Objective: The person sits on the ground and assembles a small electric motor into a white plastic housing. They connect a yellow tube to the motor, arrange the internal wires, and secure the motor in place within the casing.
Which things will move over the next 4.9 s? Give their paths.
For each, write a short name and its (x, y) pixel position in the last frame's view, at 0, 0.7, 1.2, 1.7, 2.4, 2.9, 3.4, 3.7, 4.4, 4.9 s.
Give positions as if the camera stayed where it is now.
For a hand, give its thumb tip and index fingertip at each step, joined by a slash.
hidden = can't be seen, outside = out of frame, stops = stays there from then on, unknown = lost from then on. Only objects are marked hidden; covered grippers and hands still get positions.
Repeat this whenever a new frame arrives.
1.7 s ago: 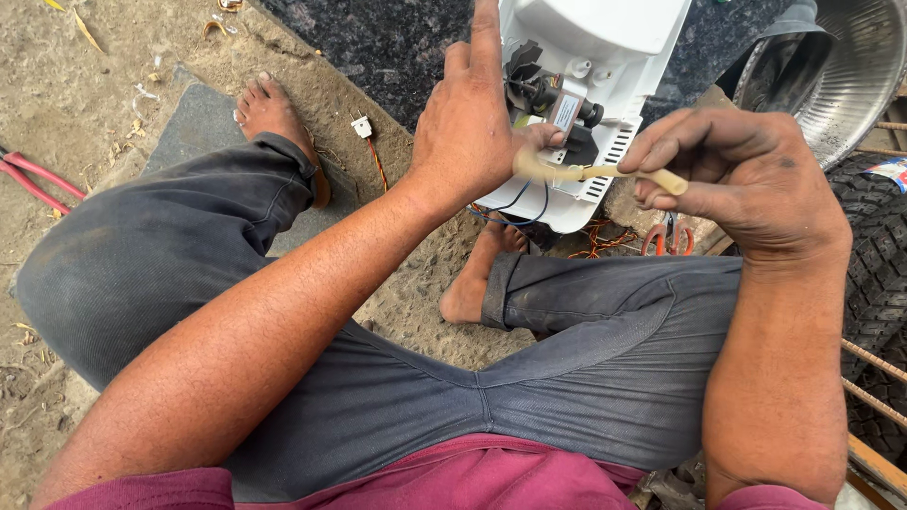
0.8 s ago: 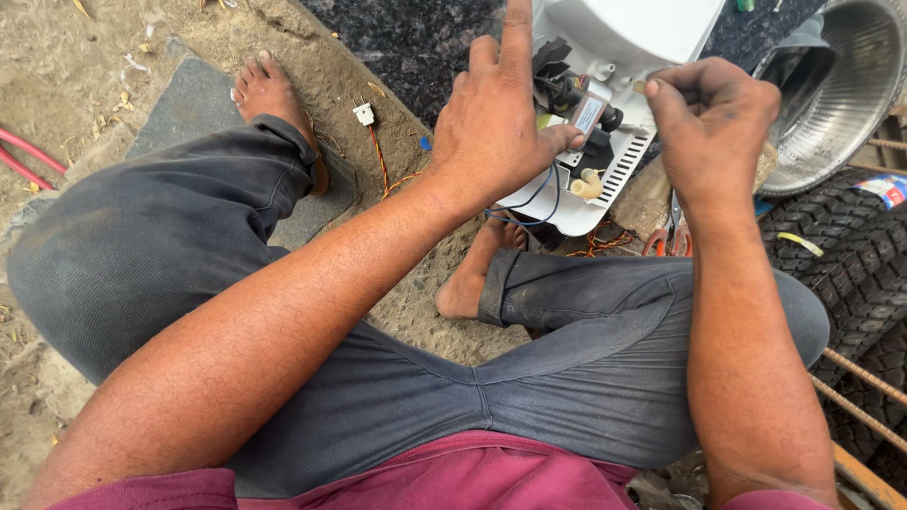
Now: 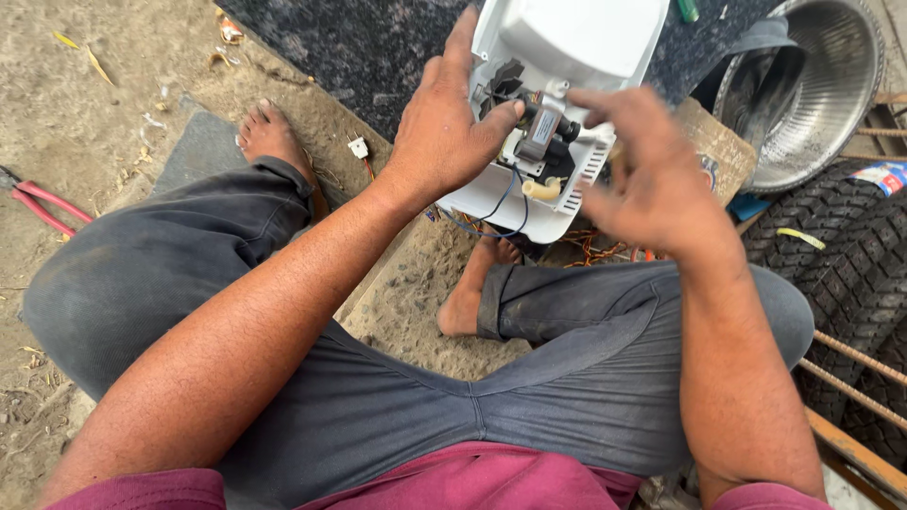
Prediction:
white plastic housing: (556, 92) (564, 92) (566, 87) (570, 95) (570, 95) (570, 95) (570, 95) (570, 95) (567, 112) (576, 104)
electric motor with attached yellow tube: (539, 125) (543, 125) (567, 121) (588, 81) (550, 137) (511, 209) (568, 205) (583, 164) (578, 145) (550, 193)
short yellow rubber tube: (618, 167) hidden hidden (602, 212) (640, 177) (626, 196) (613, 214) (634, 181) (624, 160) (634, 155)
blue and red wires with white connector: (496, 213) (496, 213) (496, 213) hidden hidden hidden (485, 163) (510, 98) (494, 124) (474, 183)
left hand: (516, 115)/(461, 7) (469, 111)/(485, 17) (471, 106)/(481, 21) (592, 131)/(555, 32) (555, 122)/(542, 98) (521, 198)/(512, 178) (514, 184)/(514, 148) (492, 113)/(490, 99) (462, 167)/(451, 146) (493, 139)/(459, 120)
right hand: (596, 190)/(580, 110) (530, 190)/(560, 82) (543, 181)/(585, 72) (577, 152)/(620, 48) (562, 194)/(590, 78) (522, 259)/(509, 158) (546, 243)/(563, 146) (570, 209)/(600, 116) (569, 191)/(588, 104) (545, 227)/(544, 141)

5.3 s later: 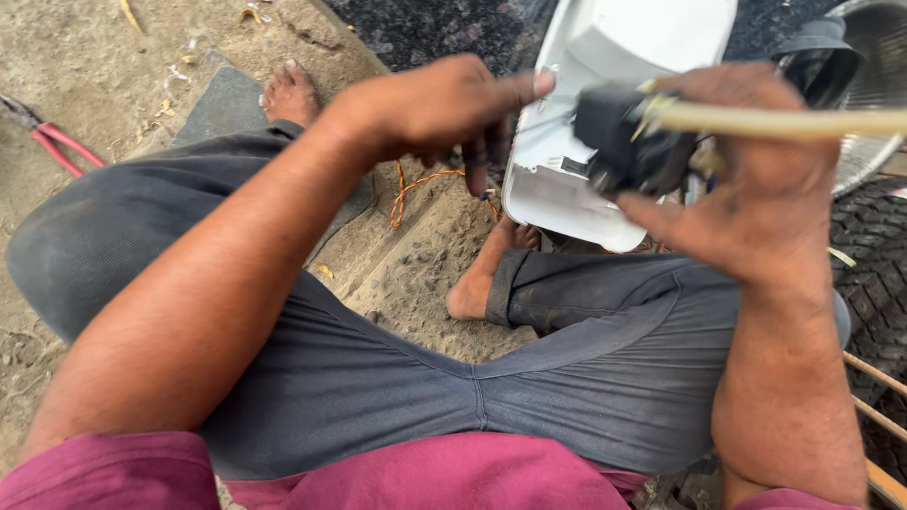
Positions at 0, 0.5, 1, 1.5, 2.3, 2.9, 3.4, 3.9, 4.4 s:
white plastic housing: (616, 92) (633, 77) (653, 81) (645, 81) (644, 91) (624, 89) (624, 89) (630, 102) (634, 101)
electric motor with attached yellow tube: (645, 139) (644, 129) (645, 136) (643, 135) (627, 144) (609, 150) (599, 142) (611, 153) (611, 153)
short yellow rubber tube: (682, 140) (688, 139) (684, 144) (688, 142) (651, 156) (708, 138) (679, 153) (655, 167) (641, 154)
blue and red wires with white connector: (536, 125) (580, 104) hidden hidden hidden (535, 109) (488, 142) (493, 185) (499, 176)
left hand: (542, 92)/(491, 162) (557, 114)/(546, 72) (563, 117)/(565, 74) (563, 126)/(566, 116) (536, 146)/(538, 135) (500, 96)/(510, 86) (527, 96)/(496, 85) (521, 107)/(522, 99) (580, 69)/(578, 64)
right hand: (621, 179)/(656, 100) (619, 180)/(659, 101) (626, 187)/(660, 111) (620, 186)/(662, 106) (597, 188)/(632, 111) (624, 162)/(661, 96) (672, 134)/(707, 84) (584, 191)/(641, 116) (573, 186)/(619, 114)

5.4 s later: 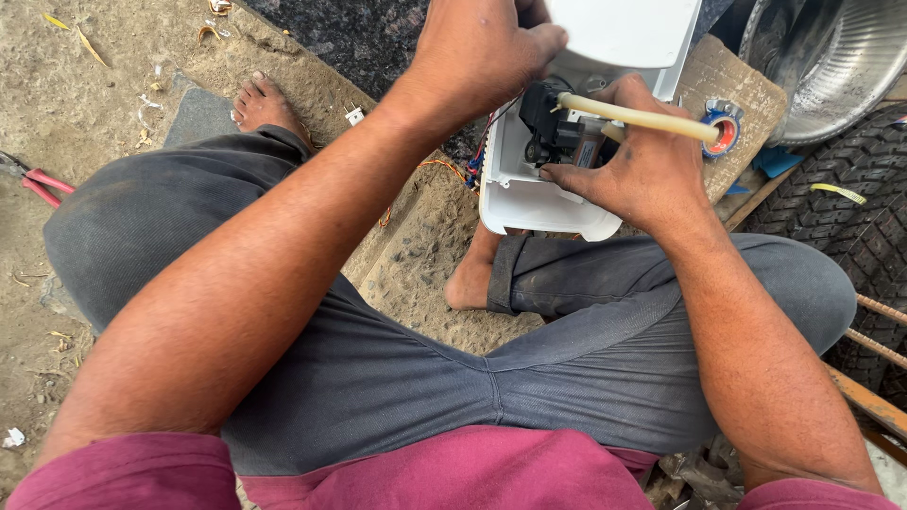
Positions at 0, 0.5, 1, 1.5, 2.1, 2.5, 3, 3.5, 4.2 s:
white plastic housing: (592, 71) (581, 80) (581, 80) (581, 80) (576, 73) (574, 75) (575, 80) stops
electric motor with attached yellow tube: (578, 135) (573, 133) (574, 145) (574, 145) (574, 145) (574, 146) (566, 152) (566, 137) (578, 146)
short yellow rubber tube: (612, 132) (604, 130) (534, 203) (535, 238) (660, 134) (706, 109) (714, 114) (712, 110) (717, 105)
blue and red wires with white connector: (485, 142) (493, 122) (500, 124) (520, 137) (641, 69) (711, 41) (690, 62) (698, 85) (704, 81)
left hand: (552, 39)/(537, 45) (550, 97)/(542, 76) (532, 83)/(536, 65) (498, 81)/(516, 55) (550, 88)/(528, 67) (520, 99)/(559, 65) (573, 106)/(557, 76) (566, 82)/(547, 64) (525, 70)/(543, 61)
right hand: (548, 177)/(604, 114) (545, 173)/(596, 94) (491, 194)/(508, 125) (505, 141)/(498, 140) (612, 110)/(612, 103) (667, 67)/(659, 87) (670, 91)/(679, 77) (665, 87)/(674, 74) (675, 75)/(697, 63)

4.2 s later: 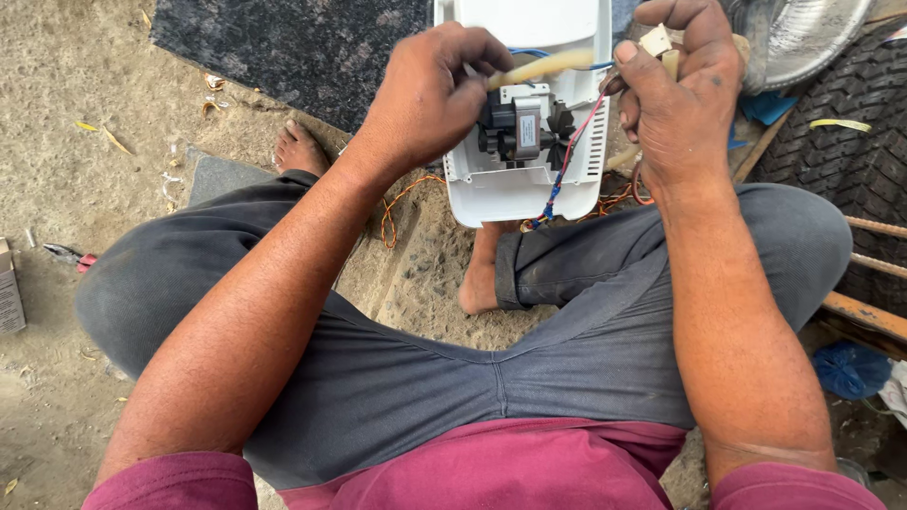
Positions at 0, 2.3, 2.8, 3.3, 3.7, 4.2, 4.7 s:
white plastic housing: (524, 78) hidden (516, 101) (520, 100) (530, 91) stops
short yellow rubber tube: (670, 64) (623, 159) (623, 161) (620, 165) (655, 70) (669, 64) (674, 60)
blue and red wires with white connector: (652, 44) (596, 70) (597, 71) (596, 66) (607, 59) (615, 49) (619, 44)
right hand: (623, 45)/(642, 29) (622, 51)/(624, 69) (621, 53)/(623, 78) (621, 61)/(620, 69) (606, 79)/(618, 73) (611, 62)/(620, 46) (623, 61)/(634, 57)

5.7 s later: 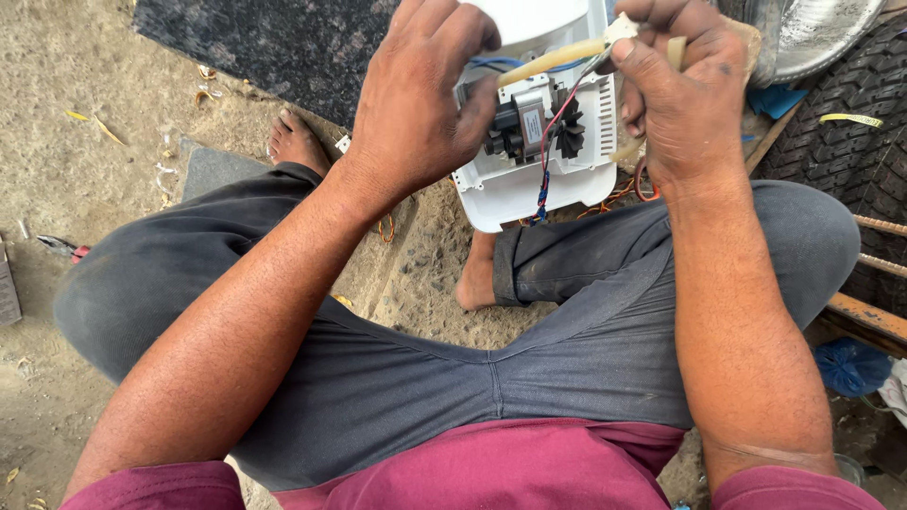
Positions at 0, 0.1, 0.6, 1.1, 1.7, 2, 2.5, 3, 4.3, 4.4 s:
white plastic housing: (527, 78) (524, 78) (521, 80) (524, 76) (522, 75) (525, 74) (528, 67) (531, 65) (538, 56) (536, 59)
electric motor with attached yellow tube: (527, 125) (526, 124) (523, 125) (524, 125) (526, 124) (531, 121) (535, 125) (542, 115) stops
short yellow rubber tube: (676, 54) (657, 61) (641, 72) (677, 57) (647, 71) (636, 81) (621, 103) (628, 119) hidden hidden
blue and red wires with white connector: (618, 33) (607, 40) (604, 47) (626, 41) (613, 46) (604, 34) (558, 82) (522, 62) stops
left hand: (476, 78)/(474, 51) (475, 88)/(470, 62) (472, 104)/(466, 57) (467, 83)/(453, 61) (465, 130)/(463, 83) (459, 98)/(463, 81) (460, 104)/(468, 86) (471, 101)/(479, 78) (479, 99)/(495, 44) (481, 95)/(495, 42)
right hand: (617, 46)/(621, 26) (606, 52)/(612, 22) (596, 61)/(606, 33) (629, 39)/(637, 20) (593, 66)/(612, 29) (588, 72)/(629, 31) (563, 100)/(598, 78) (569, 136)/(620, 125) (555, 166)/(548, 81) (556, 168)/(554, 87)

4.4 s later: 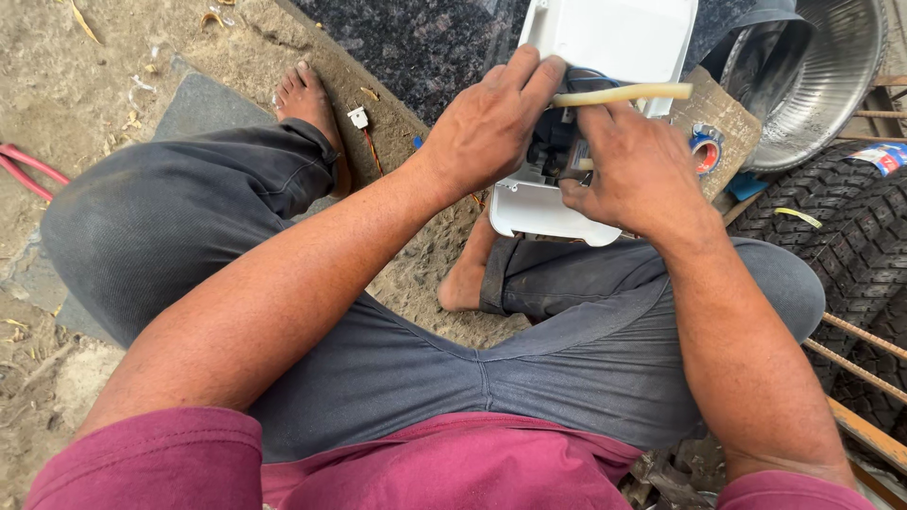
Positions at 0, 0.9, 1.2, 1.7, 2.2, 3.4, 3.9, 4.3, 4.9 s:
white plastic housing: (595, 92) (601, 82) (601, 82) (601, 82) (601, 82) (555, 99) (541, 108) stops
electric motor with attached yellow tube: (571, 144) (613, 71) (578, 116) (557, 159) (564, 126) (578, 43) (566, 39) (546, 83) (555, 142)
short yellow rubber tube: hidden (719, 135) (807, 142) (675, 196) (696, 151) hidden (682, 133) (676, 118) (645, 129)
left hand: (523, 109)/(554, 64) (637, 118)/(631, 23) (598, 120)/(610, 49) (583, 145)/(584, 85) (586, 109)/(599, 83) (582, 17)/outside (569, 4)/(576, 11) (551, 52)/(575, 43) (605, 58)/(596, 84)
right hand: (569, 194)/(588, 121) (645, 95)/(671, 62) (728, 104)/(763, 58) (638, 195)/(630, 89) (640, 129)/(661, 77) (619, 114)/(637, 90) (644, 110)/(664, 82) (618, 105)/(666, 22) (558, 202)/(580, 91)

